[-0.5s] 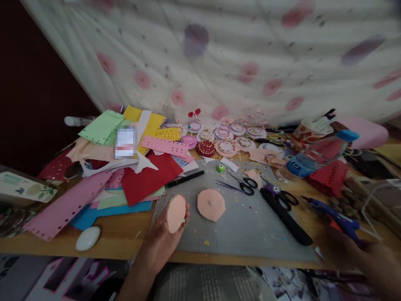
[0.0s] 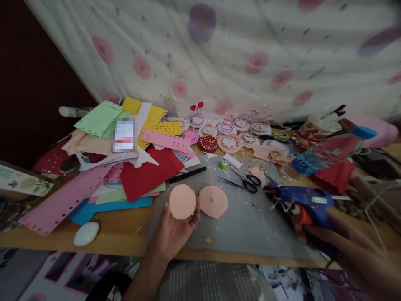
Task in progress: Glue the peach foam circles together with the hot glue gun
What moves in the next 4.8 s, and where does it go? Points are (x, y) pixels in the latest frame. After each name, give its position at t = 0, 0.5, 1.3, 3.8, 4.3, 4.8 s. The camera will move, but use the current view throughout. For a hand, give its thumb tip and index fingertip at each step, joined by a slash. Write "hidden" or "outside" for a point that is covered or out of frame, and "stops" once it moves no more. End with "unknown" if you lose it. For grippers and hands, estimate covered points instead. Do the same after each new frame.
peach foam circle with beads: (182, 201) (190, 204) (214, 206) (194, 204) (197, 202) (198, 202)
blue hot glue gun: (307, 205) (282, 199) (247, 191) (255, 207) (256, 208) (258, 209)
left hand: (169, 201)/(187, 195) (181, 204)/(193, 192) (221, 213)/(210, 185) (185, 200)/(198, 196) (187, 197)/(200, 193) (188, 197)/(201, 194)

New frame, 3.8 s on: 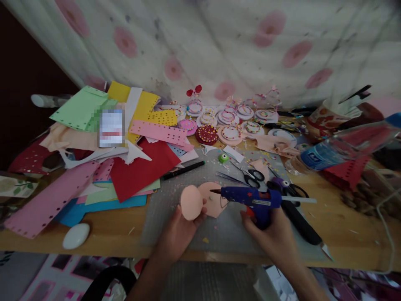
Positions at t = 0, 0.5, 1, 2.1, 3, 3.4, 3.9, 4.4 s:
blue hot glue gun: (256, 201) (246, 202) stops

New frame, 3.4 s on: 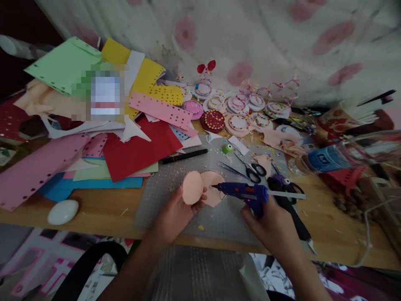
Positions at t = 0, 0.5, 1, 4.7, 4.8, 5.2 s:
peach foam circle with beads: (192, 187) (192, 188) (192, 188) (210, 188) stops
plain peach foam base circle: (212, 189) (212, 189) (212, 189) (212, 189) (212, 189) (208, 196)
blue hot glue gun: (249, 194) (250, 195) (250, 195) (373, 223) stops
left hand: (183, 186)/(199, 182) (183, 186)/(199, 183) (183, 186)/(200, 183) (210, 201)/(209, 168) (211, 207)/(204, 163) (208, 202)/(208, 177)

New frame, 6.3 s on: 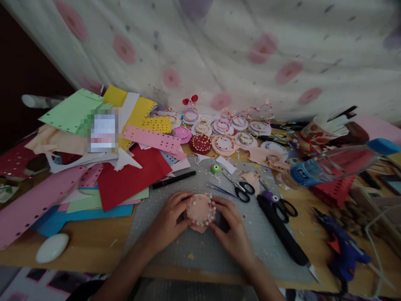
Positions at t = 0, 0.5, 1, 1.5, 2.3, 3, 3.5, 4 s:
left hand: (190, 217)/(198, 201) (190, 217)/(197, 200) (196, 220)/(200, 199) (198, 222)/(199, 197) (200, 239)/(197, 198) (196, 225)/(198, 199) (200, 228)/(199, 199) (200, 231)/(197, 199)
right hand: (209, 219)/(209, 206) (209, 220)/(209, 206) (210, 221)/(209, 205) (209, 222)/(209, 203) (214, 221)/(213, 205) (205, 224)/(208, 204) (206, 223)/(209, 204) (204, 226)/(208, 203)

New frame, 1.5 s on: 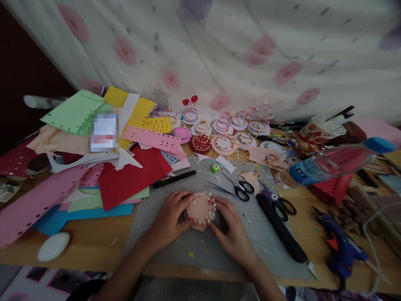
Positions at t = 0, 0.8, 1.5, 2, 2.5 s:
left hand: (199, 221)/(199, 196) (201, 237)/(198, 197) (196, 224)/(198, 198) (200, 226)/(199, 198) (200, 230)/(197, 198)

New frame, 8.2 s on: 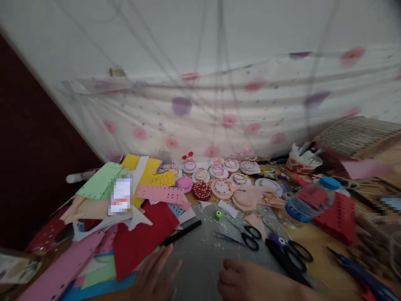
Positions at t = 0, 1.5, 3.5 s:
pink and yellow punched paper strips: (162, 193) (162, 193) (93, 138)
left hand: (168, 283)/(182, 264) (130, 248)/(150, 240) (87, 144)/(88, 142)
right hand: outside (197, 232)/(192, 228) (183, 198)/(175, 193)

